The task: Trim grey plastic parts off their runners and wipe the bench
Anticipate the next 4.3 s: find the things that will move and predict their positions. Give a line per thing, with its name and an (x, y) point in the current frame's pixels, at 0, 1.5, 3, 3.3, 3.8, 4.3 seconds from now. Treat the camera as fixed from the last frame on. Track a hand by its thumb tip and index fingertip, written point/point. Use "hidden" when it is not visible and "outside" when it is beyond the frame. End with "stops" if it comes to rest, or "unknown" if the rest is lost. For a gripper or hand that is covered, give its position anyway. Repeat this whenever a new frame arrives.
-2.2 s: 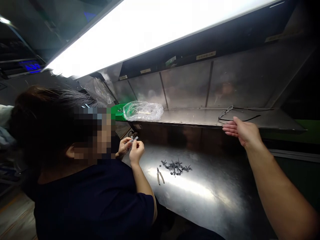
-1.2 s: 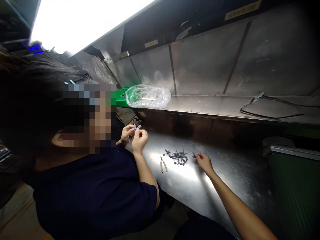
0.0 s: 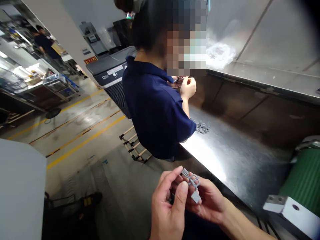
grey plastic runner with parts: (191, 184) (185, 143) (209, 134) (209, 135) (209, 136) (209, 138)
left hand: (185, 183)/(183, 170) (184, 156)/(186, 144) (202, 130)/(203, 142) (203, 131)/(203, 143) (205, 131)/(205, 140) (204, 134)/(204, 143)
right hand: (189, 174)/(188, 186) (188, 78)/(190, 75) (209, 127)/(204, 129) (207, 129)/(203, 133) (206, 130)/(203, 136) (206, 131)/(202, 137)

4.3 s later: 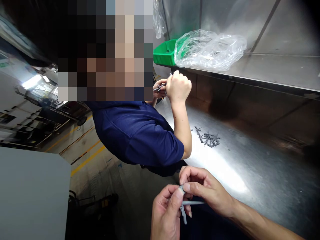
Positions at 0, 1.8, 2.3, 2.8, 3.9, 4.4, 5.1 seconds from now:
grey plastic runner with parts: (183, 202) (187, 189) (186, 203) (184, 217) (187, 222) stops
left hand: (181, 188)/(187, 195) (173, 78)/(186, 76) (168, 124)/(174, 124) (183, 199)/(189, 207) (188, 204)/(193, 212) (187, 203)/(191, 212) (187, 205)/(191, 214)
right hand: (183, 186)/(183, 187) (191, 197)/(187, 189) (197, 201)/(201, 197) (199, 202)/(199, 202) (203, 212)/(196, 210) (202, 215)/(199, 212) (202, 204)/(202, 205)

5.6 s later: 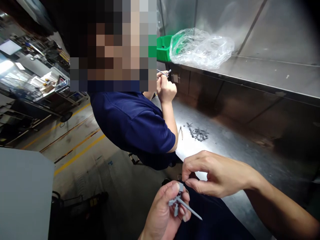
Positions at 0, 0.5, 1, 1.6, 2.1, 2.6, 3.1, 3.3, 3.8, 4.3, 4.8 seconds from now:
grey plastic runner with parts: (178, 199) (181, 199) (181, 202) (180, 206) (178, 205) (180, 207) (174, 202) (174, 201) (177, 197) (179, 196) (180, 194)
left hand: (178, 184)/(183, 194) (181, 184)/(185, 192) (182, 185)/(184, 195) (178, 188)/(185, 196) (176, 190)/(180, 194) (179, 198)/(176, 197) (173, 192)/(172, 192) (171, 191)/(171, 191) (166, 190)/(171, 186) (170, 194)/(173, 184) (171, 194)/(173, 182)
right hand: (192, 183)/(187, 186) (193, 187)/(188, 187) (193, 192)/(193, 191) (193, 187)/(189, 189) (191, 187)/(189, 189) (189, 190)/(187, 192) (185, 203)/(182, 196) (183, 206)/(181, 201) (182, 200)/(181, 194) stops

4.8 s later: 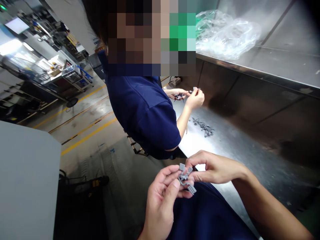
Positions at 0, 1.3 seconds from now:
left hand: (177, 178)/(178, 168) (182, 185)/(183, 177)
right hand: (190, 183)/(185, 181) (193, 183)/(192, 184)

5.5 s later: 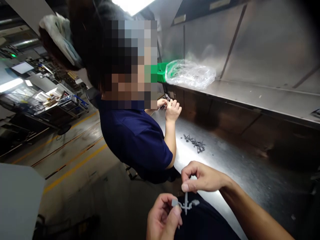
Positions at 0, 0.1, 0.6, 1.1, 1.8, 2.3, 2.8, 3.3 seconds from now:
grey plastic runner with parts: (186, 204) (184, 203) (182, 196) (182, 192) (184, 194) (182, 200) (177, 196) (176, 197)
left hand: (178, 206)/(178, 206) (176, 206)/(175, 205) (172, 207)/(173, 206) (173, 209)/(173, 214) (172, 211)/(173, 214) (169, 206)/(171, 207) stops
right hand: (183, 194)/(188, 192) (182, 188)/(190, 189) (181, 181)/(189, 184) (181, 177)/(190, 180) (181, 177)/(194, 181) (184, 187)/(191, 189) (187, 194)/(187, 191) (186, 193)/(184, 190)

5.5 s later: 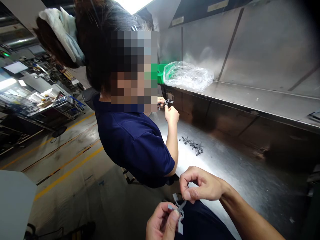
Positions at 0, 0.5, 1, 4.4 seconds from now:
right hand: (184, 200)/(187, 201) (186, 200)/(188, 198) (186, 197)/(186, 197) (196, 215)/(190, 203)

